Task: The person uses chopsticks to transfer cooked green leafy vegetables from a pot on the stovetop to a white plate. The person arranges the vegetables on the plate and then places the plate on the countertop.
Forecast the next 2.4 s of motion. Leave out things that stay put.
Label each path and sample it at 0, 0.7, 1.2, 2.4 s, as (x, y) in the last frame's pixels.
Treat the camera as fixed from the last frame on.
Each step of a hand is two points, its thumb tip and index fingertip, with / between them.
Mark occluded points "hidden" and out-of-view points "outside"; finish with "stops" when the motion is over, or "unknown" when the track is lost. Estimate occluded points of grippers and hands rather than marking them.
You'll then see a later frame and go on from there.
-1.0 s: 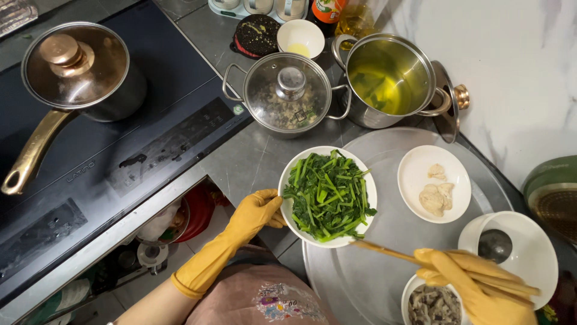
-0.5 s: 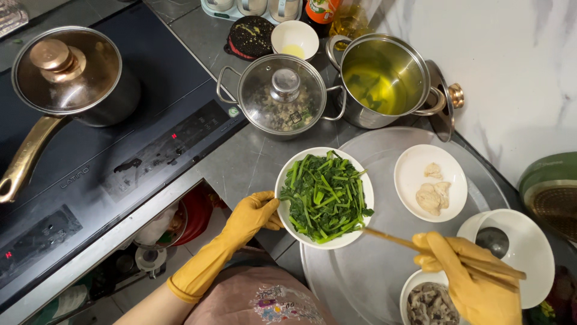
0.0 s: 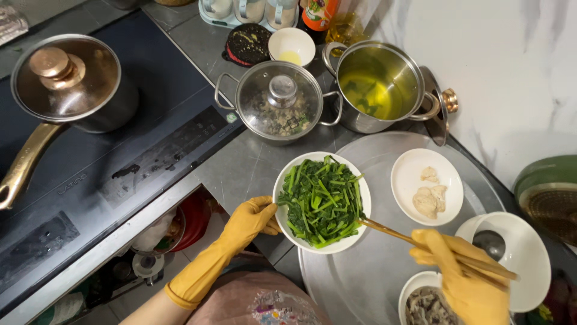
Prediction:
pair of wooden chopsticks: (436, 250) (444, 159) (395, 85) (451, 193)
right hand: (449, 253)/(422, 235) (470, 150)/(443, 149) (396, 71)/(387, 80) (456, 183)/(439, 179)

